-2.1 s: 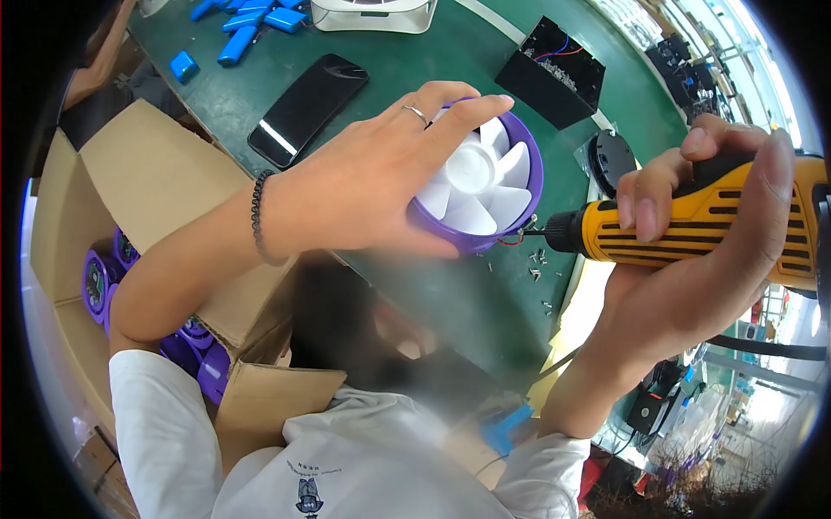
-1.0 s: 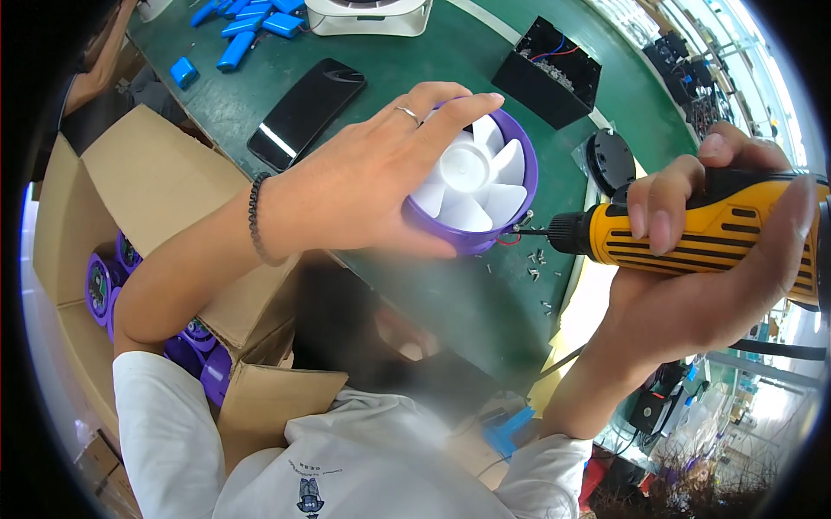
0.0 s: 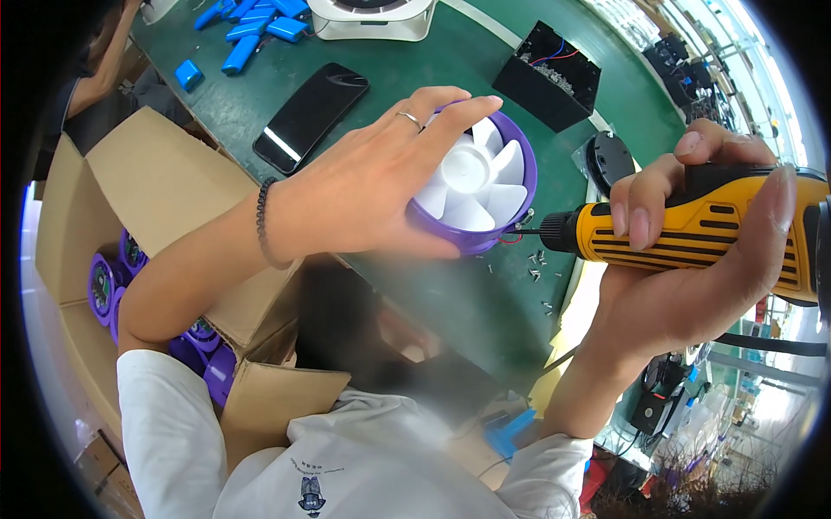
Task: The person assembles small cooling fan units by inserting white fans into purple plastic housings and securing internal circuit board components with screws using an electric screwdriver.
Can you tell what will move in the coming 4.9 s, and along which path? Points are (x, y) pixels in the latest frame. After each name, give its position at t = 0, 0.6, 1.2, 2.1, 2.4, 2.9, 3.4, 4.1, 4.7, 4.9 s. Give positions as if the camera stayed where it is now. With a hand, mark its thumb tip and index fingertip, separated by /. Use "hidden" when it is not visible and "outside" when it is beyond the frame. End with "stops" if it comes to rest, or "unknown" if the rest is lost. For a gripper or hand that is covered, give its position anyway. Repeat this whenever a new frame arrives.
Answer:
yellow and black electric screwdriver: (701, 226) (722, 250) (703, 220) (687, 230) (694, 219) (699, 220) (688, 213) (695, 226) (700, 238) (718, 237)
left hand: (451, 230)/(497, 106) (457, 229)/(486, 93) (433, 252)/(486, 104) (442, 239)/(486, 103) (440, 237)/(482, 104) (442, 235)/(483, 103) (443, 236)/(489, 106) (445, 240)/(488, 107) stops
right hand: (771, 194)/(709, 136) (790, 233)/(746, 160) (782, 159)/(691, 109) (810, 263)/(710, 105) (791, 209)/(715, 110) (792, 209)/(725, 113) (771, 185)/(696, 117) (767, 197)/(705, 148) (777, 218)/(710, 150) (783, 200)/(729, 165)

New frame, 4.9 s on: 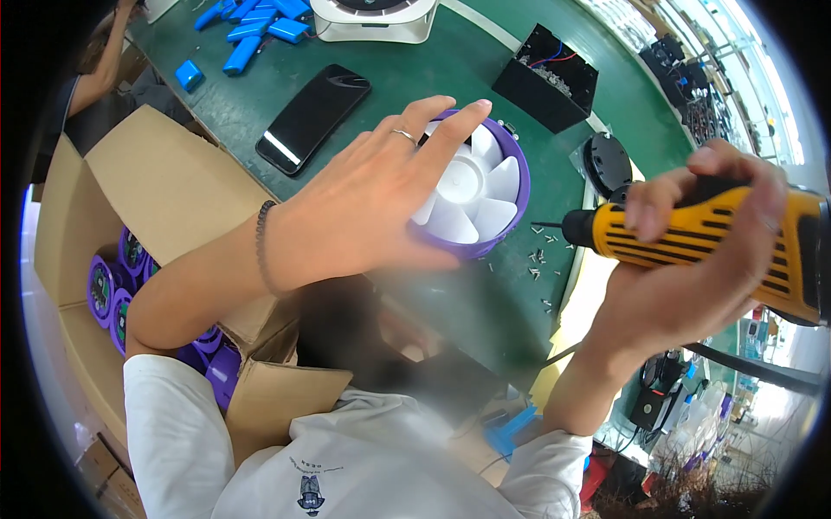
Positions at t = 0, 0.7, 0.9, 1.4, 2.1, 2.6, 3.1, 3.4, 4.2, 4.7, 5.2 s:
purple fan housing with white blades: (466, 187) (466, 187) (466, 187) (466, 186) (477, 193) (478, 194) (478, 195) (476, 193) (465, 190) (479, 202) (481, 197)
yellow and black electric screwdriver: (712, 234) (699, 233) (701, 234) (715, 236) (723, 262) (694, 253) (694, 262) (697, 268) (736, 262) (727, 264) (701, 248)
left hand: (446, 243)/(487, 107) (445, 241)/(489, 108) (446, 252)/(486, 108) (444, 252)/(482, 105) (442, 254)/(496, 124) (439, 253)/(501, 125) (440, 253)/(499, 124) (442, 252)/(499, 123) (456, 250)/(480, 101) (430, 270)/(504, 136) (439, 251)/(506, 129)
right hand: (773, 197)/(722, 165) (761, 213)/(704, 147) (770, 200)/(713, 142) (767, 181)/(723, 156) (822, 274)/(769, 161) (802, 236)/(705, 140) (784, 224)/(694, 149) (762, 212)/(689, 158) (770, 197)/(741, 187) (791, 246)/(724, 150) (758, 233)/(686, 155)

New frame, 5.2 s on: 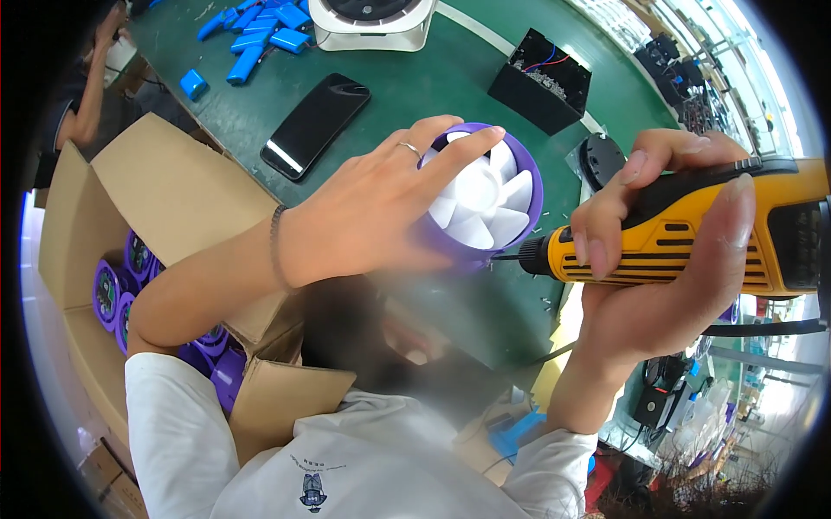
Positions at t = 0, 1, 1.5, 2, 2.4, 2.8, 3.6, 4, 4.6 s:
purple fan housing with white blades: (478, 197) (475, 196) (480, 198) (477, 198) (475, 197) (477, 197) (476, 197) (475, 197) (471, 182)
yellow and black electric screwdriver: (688, 234) (697, 268) (714, 258) (711, 250) (700, 249) (698, 250) (699, 253) (703, 249) (737, 260)
right hand: (745, 215)/(670, 145) (717, 280)/(646, 168) (772, 225)/(720, 169) (754, 207)/(708, 172) (751, 224)/(687, 168) (750, 227)/(685, 171) (757, 234)/(694, 168) (748, 213)/(688, 179) (771, 203)/(738, 190)

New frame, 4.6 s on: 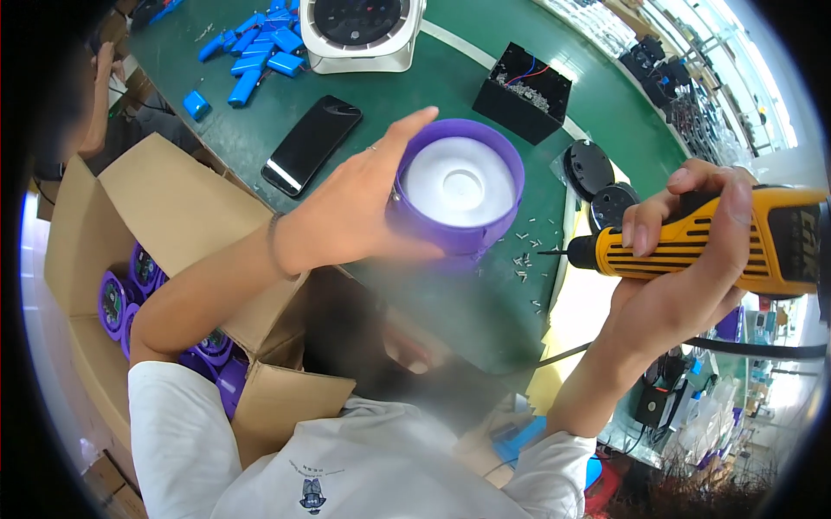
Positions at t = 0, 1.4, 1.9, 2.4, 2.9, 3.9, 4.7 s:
purple fan housing with white blades: (457, 193) (442, 178) (419, 177) (392, 176) (407, 188) (436, 219) (434, 219)
yellow and black electric screwdriver: (708, 243) (732, 224) (730, 230) (726, 228) (741, 214) (665, 142) (660, 180)
left hand: (434, 256)/(441, 119) (436, 228)/(424, 137) (396, 178)/(427, 167) (359, 231)/(419, 223) (338, 113)/(343, 102) (404, 166)/(418, 156) (404, 162)/(417, 156)
right hand: (736, 181)/(704, 174) (732, 168)/(716, 172) (740, 184)/(722, 179) (743, 180)/(719, 177) (757, 163)/(733, 149) unknown

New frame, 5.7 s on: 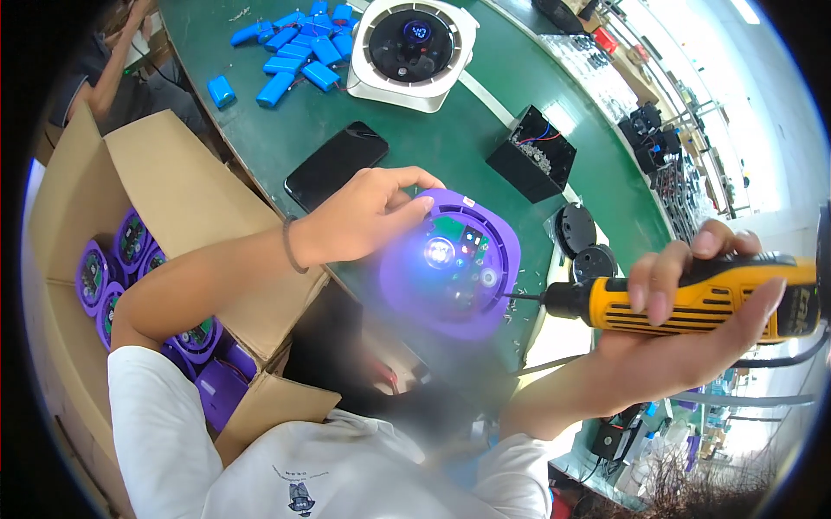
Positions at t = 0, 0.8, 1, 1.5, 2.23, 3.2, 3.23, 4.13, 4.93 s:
purple fan housing with white blades: (449, 265) (453, 274) (452, 273) (454, 278) (458, 279) (461, 278) (461, 278) (473, 285) (457, 273)
yellow and black electric screwdriver: (695, 298) (685, 216) (690, 208) (669, 187) (660, 187) (704, 267) (705, 270) (721, 292) (643, 333)
left hand: (430, 207)/(439, 199) (436, 218)/(446, 205) (432, 218)/(444, 205) (438, 221)/(448, 209) (444, 224)/(453, 213) (444, 225)/(455, 208) (441, 224)/(454, 205) (510, 267)/(530, 236) (439, 307)/(491, 250)
right hand: (776, 296)/(737, 229) (736, 179)/(692, 163) (733, 170)/(680, 154) (702, 146)/(634, 119) (687, 142)/(625, 114) (761, 245)/(719, 213) (762, 254)/(723, 222) (700, 233)/(699, 243) (546, 284)/(587, 276)

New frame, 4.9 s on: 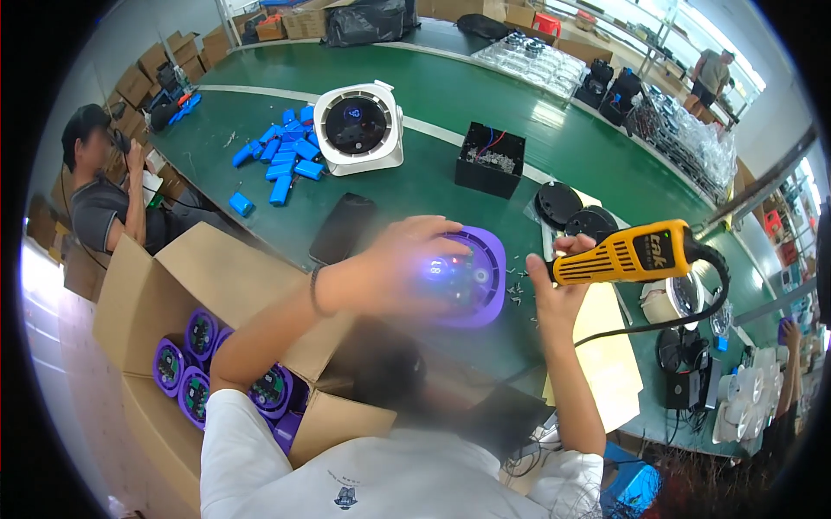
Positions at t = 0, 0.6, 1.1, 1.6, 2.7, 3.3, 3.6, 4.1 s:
purple fan housing with white blades: (452, 276) (456, 276) (459, 275) (460, 272) stops
yellow and black electric screwdriver: (621, 257) (650, 283) stops
left hand: (443, 306)/(466, 246) (447, 296)/(469, 248) (449, 299)/(464, 231) (453, 291)/(460, 247) (438, 297)/(432, 294) (426, 296)/(427, 281) (434, 296)/(433, 287) (427, 286)/(423, 283)
right hand: (532, 258)/(574, 238) (486, 332)/(502, 326) (481, 270)/(492, 279) (466, 315)/(476, 303) (464, 312)/(475, 304) (460, 298)/(460, 279) stops

